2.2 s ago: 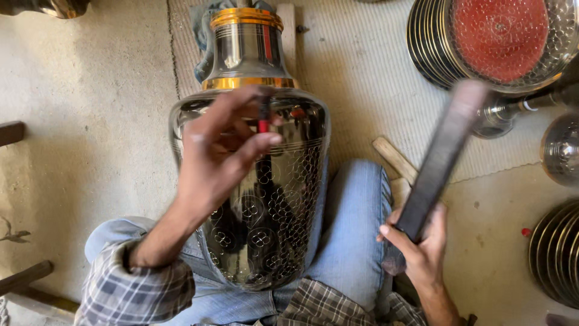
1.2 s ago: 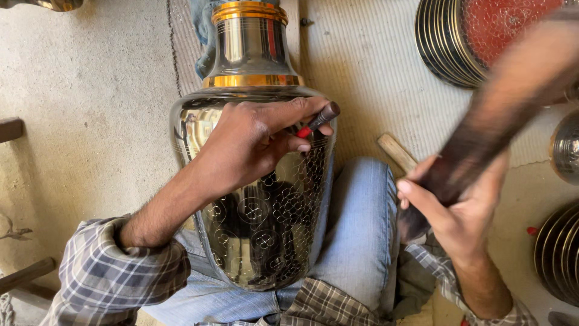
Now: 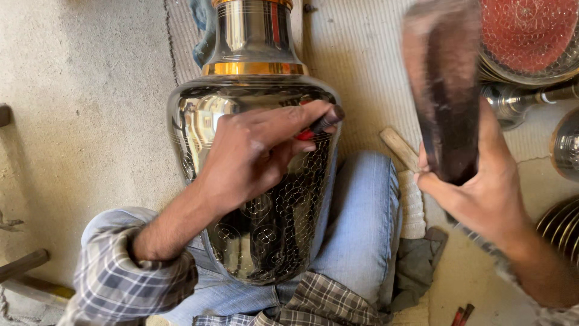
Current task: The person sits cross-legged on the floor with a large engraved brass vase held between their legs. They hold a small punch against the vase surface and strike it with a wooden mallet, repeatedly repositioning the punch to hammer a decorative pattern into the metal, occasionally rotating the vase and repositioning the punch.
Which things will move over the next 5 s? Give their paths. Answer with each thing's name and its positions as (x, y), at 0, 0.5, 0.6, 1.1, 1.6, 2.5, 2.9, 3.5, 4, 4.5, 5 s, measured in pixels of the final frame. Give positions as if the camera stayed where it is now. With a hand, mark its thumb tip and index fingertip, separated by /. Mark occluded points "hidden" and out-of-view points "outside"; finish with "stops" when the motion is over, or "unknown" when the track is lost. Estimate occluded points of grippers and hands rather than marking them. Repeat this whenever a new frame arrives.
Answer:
small metal punch with red band: (319, 125) (335, 140) (338, 149) (340, 170) (325, 124) (268, 117) (253, 126) (319, 134) (330, 162) (330, 153) (317, 134)
dark wooden mallet stick: (446, 95) (400, 160) (421, 161) (410, 192) (415, 154) (346, 78) (346, 68) (398, 122) (385, 175) (397, 174) (483, 115)
left hand: (302, 143)/(320, 109) (311, 149)/(346, 130) (314, 156)/(350, 140) (314, 180)/(355, 165) (313, 145)/(340, 106) (275, 133)/(260, 98) (271, 137)/(245, 107) (302, 148)/(322, 120) (312, 169)/(351, 155) (308, 153)/(347, 141) (292, 149)/(323, 117)
right hand: (420, 173)/(448, 95) (385, 204)/(420, 156) (379, 209)/(412, 167) (369, 217)/(421, 189) (389, 196)/(450, 156) (407, 120)/(379, 47) (446, 113)/(412, 33) (406, 180)/(440, 111) (379, 210)/(426, 175) (376, 214)/(419, 174) (404, 184)/(454, 137)

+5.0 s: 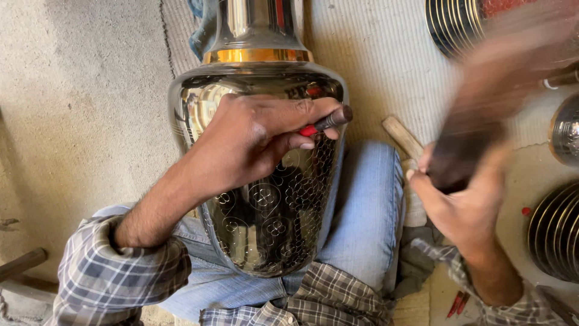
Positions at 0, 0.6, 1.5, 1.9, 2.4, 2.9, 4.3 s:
small metal punch with red band: (325, 122) (257, 121) (308, 121) (274, 119) (268, 124) (247, 148) (343, 166)
dark wooden mallet stick: (493, 100) (311, 78) (408, 89) (373, 99) (310, 87) (281, 108) (407, 191)
left hand: (298, 139)/(332, 104) (270, 133)/(253, 104) (299, 140)/(304, 106) (284, 140)/(276, 96) (274, 141)/(262, 108) (261, 151)/(231, 128) (318, 170)/(361, 161)
right hand: (410, 172)/(464, 123) (427, 124)/(372, 67) (421, 155)/(434, 72) (423, 148)/(444, 77) (388, 123)/(348, 58) (404, 137)/(323, 81) (375, 222)/(417, 194)

